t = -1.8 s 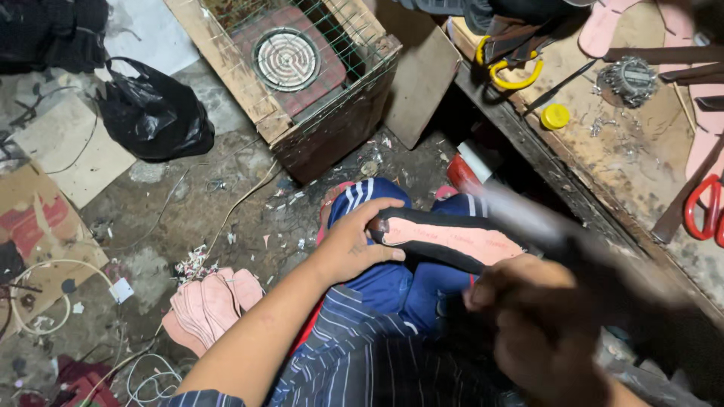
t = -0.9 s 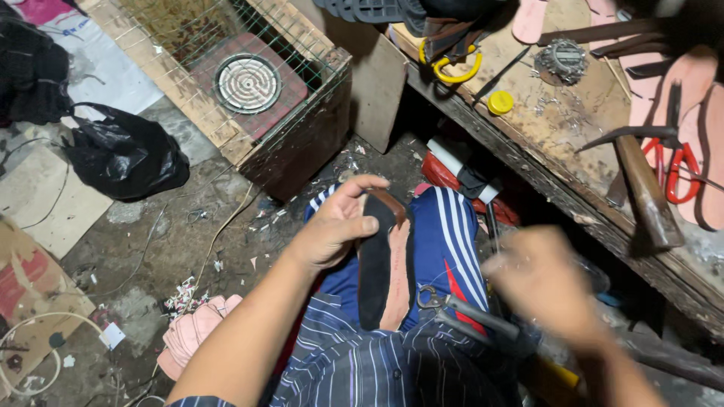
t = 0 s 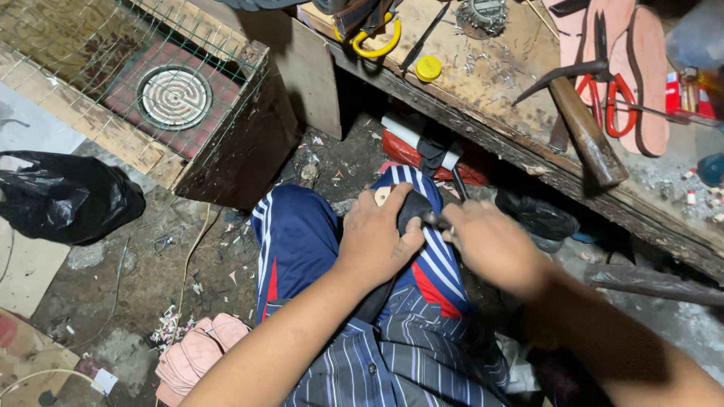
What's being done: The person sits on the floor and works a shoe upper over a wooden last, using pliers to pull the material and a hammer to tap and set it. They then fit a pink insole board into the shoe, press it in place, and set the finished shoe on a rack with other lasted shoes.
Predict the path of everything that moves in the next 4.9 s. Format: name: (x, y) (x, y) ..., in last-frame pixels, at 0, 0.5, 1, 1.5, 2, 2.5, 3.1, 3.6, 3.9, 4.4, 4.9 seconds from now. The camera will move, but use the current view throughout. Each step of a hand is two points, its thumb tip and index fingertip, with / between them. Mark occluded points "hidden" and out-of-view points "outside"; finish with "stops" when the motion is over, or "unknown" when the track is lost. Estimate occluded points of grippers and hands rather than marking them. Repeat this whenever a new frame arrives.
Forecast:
black shoe on a wooden last: (390, 258) (388, 247) (387, 238) (389, 235) (380, 239) (368, 272) (354, 294) (327, 270) (364, 262) (334, 223) (331, 223)
cobbler's hammer with wooden handle: (583, 122) (583, 122) (583, 122) (583, 122) (583, 122) (583, 122) (583, 122) (583, 122) (576, 120) (514, 204) (466, 232)
grey-handled pliers: (464, 235) (450, 228) (449, 227) (460, 214) (447, 225) (423, 282) (421, 290) (427, 307) (430, 301) stops
left hand: (418, 226)/(407, 185) (414, 213)/(410, 182) (415, 206)/(417, 179) (422, 205)/(425, 178) (412, 194)/(416, 179) (381, 280)/(382, 242) (365, 306)/(361, 265) (350, 275)/(330, 235) (376, 280)/(380, 204) (380, 228)/(390, 180) (385, 234)/(392, 182)
right hand: (448, 241)/(451, 224) (430, 226)/(442, 215) (435, 226)/(440, 216) (450, 226)/(447, 218) (433, 227)/(438, 215) (423, 282)/(415, 262) (433, 302)/(415, 283) (412, 331)/(410, 296) (545, 159)/(581, 130) (513, 213)/(502, 203) (452, 245)/(459, 229)

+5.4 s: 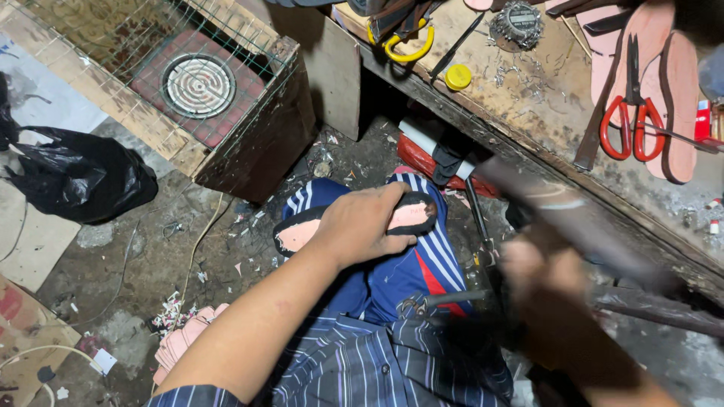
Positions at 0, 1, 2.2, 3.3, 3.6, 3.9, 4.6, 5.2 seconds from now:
black shoe on a wooden last: (356, 225) (349, 226) (348, 226) (340, 232) (350, 226) (347, 221) (317, 242) (288, 262)
cobbler's hammer with wooden handle: (549, 243) (552, 262) (480, 216) (514, 239) (530, 235) (470, 256) (468, 288) (476, 261)
left hand: (410, 245)/(403, 195) (403, 248)/(387, 183) (397, 249)/(404, 194) (396, 255)/(395, 206) (412, 249)/(392, 211) (414, 246)/(399, 204) (341, 272)/(304, 200) (315, 289)/(273, 220)
right hand: (483, 256)/(490, 235) (475, 259)/(478, 245) (462, 213)/(455, 205) (487, 225)/(489, 222) (519, 268)/(512, 248) (468, 267)/(477, 255) (437, 310)/(423, 257) (441, 301)/(451, 243)

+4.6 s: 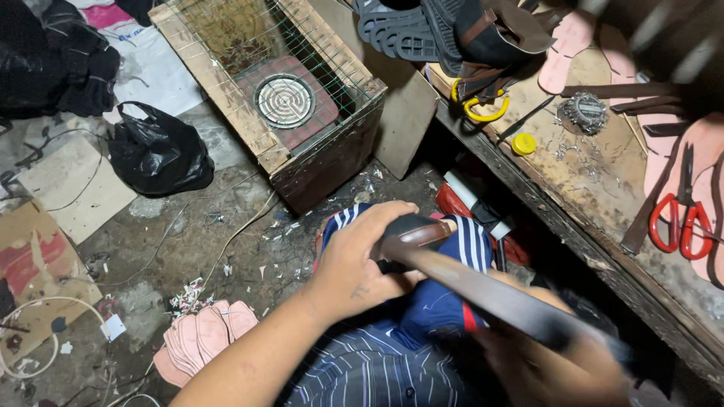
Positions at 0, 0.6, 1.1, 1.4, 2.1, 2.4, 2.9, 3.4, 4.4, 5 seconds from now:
black shoe on a wooden last: (409, 245) (383, 255) (347, 282) (350, 281) (405, 240) (399, 243) (419, 244) stops
cobbler's hammer with wooden handle: (526, 322) (539, 298) (456, 270) (430, 264) (462, 293) (483, 278) (500, 283) (506, 278) (528, 286) (513, 287)
left hand: (422, 277)/(409, 207) (397, 286)/(382, 217) (321, 195)/(353, 208) (313, 197)/(342, 208) (344, 193)/(360, 201) (360, 206)/(361, 211) (414, 256)/(391, 236) (411, 252)/(385, 232) (415, 242)/(391, 223) (416, 252)/(392, 237)
right hand: (500, 331)/(497, 281) (513, 321)/(530, 272) (469, 285)/(466, 239) (426, 287)/(429, 239) (435, 300)/(448, 280) (475, 292)/(487, 260) (498, 295)/(504, 266) (499, 288)/(501, 255) (515, 292)/(525, 263) (513, 290)/(523, 267)

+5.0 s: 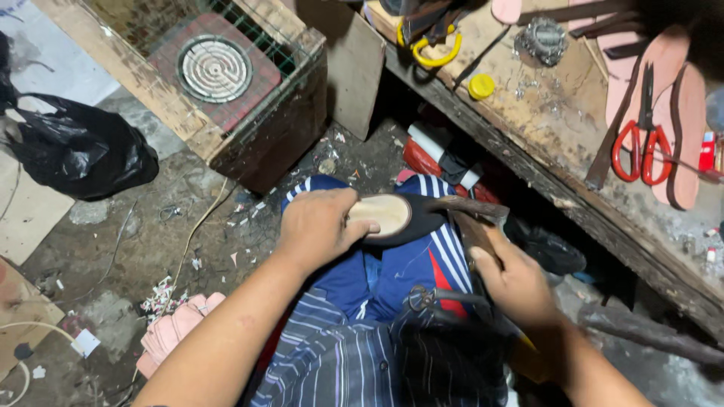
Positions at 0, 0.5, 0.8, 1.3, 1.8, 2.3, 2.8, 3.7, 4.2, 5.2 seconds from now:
black shoe on a wooden last: (380, 218) (379, 216) (378, 215) (375, 209) (383, 209) (392, 235) (379, 228) (347, 223) (299, 236) (268, 303)
cobbler's hammer with wooden handle: (481, 246) (494, 259) (498, 257) (505, 236) (519, 235) (494, 240) (502, 239) (591, 175) (596, 184) (596, 184)
grey-handled pliers: (450, 308) (450, 308) (450, 308) (450, 308) (450, 308) (450, 308) (450, 308) (450, 308) (457, 302) (359, 333)
left hand: (375, 227)/(347, 215) (377, 225)/(345, 211) (376, 221)/(344, 208) (374, 200)/(344, 182) (384, 204)/(354, 184) (367, 260)/(388, 206) (357, 246)/(381, 203) (304, 221)/(363, 206) (257, 229)/(314, 219) (258, 352)/(314, 241)
right hand: (481, 250)/(490, 224) (494, 267)/(501, 247) (492, 267)/(493, 248) (496, 247)/(504, 217) (519, 243)/(530, 214) (503, 265)/(511, 222) (510, 251)/(514, 217) (592, 202)/(619, 170) (464, 314)/(474, 302) (336, 337)/(321, 336)

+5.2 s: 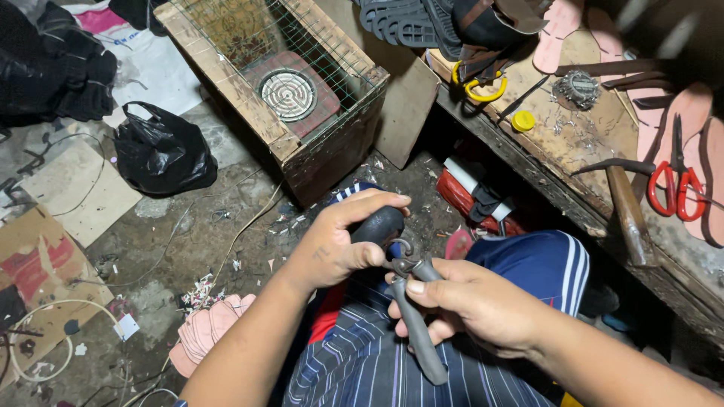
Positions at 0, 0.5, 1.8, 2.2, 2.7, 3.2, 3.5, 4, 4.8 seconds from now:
black shoe on a wooden last: (377, 235) (392, 203) (342, 204) (374, 225) (379, 209) (366, 217) (373, 220) (380, 254) (380, 254)
grey-handled pliers: (415, 305) (431, 266) (604, 146) (608, 151) stops
black strap with brown edges: hidden hidden outside outside outside outside outside (447, 210) (366, 236)
left hand: (377, 260)/(404, 204) (406, 203)/(422, 187) (350, 183)/(346, 159) (317, 124)/(327, 140) (391, 161)/(397, 156) (375, 177)/(377, 176) (372, 165)/(364, 158) (444, 181)/(447, 189) (335, 242)/(343, 252)
right hand: (412, 284)/(394, 290) (410, 252)/(418, 280) (603, 160)/(627, 136) (463, 267)/(447, 275) (613, 278)/(608, 259) outside outside (505, 275)/(497, 251) (390, 251)/(388, 256)

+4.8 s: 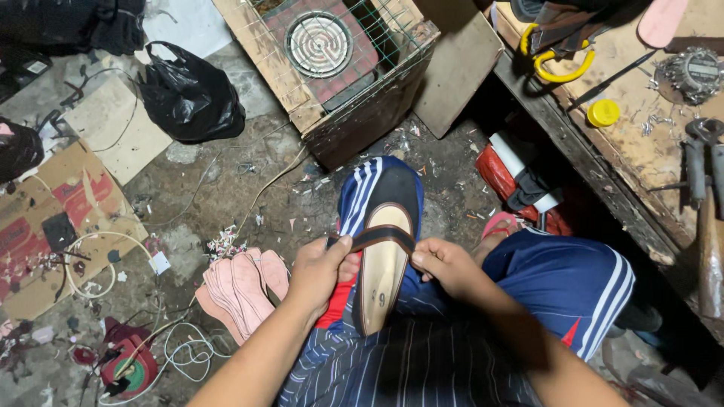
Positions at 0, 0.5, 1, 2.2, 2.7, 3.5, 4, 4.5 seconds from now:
black shoe on a wooden last: (385, 249) (411, 239) (420, 259) (466, 246) (461, 242) (470, 240) stops
black strap with brown edges: (382, 235) (405, 239) (415, 272) (467, 222) (461, 224) (470, 227) (464, 228) (462, 231)
left hand: (347, 239)/(355, 249) (367, 231)/(383, 231) (386, 249)/(427, 266) (459, 270)/(471, 199) (460, 263)/(462, 214) (467, 256)/(465, 224) (455, 248)/(447, 237) (452, 252)/(449, 212)
right hand: (408, 254)/(404, 257) (442, 255)/(432, 259) (442, 277)/(434, 276) (479, 222)/(476, 212) (481, 229)/(476, 216) (484, 246)/(469, 227) (486, 246)/(469, 227) (465, 255)/(467, 235)

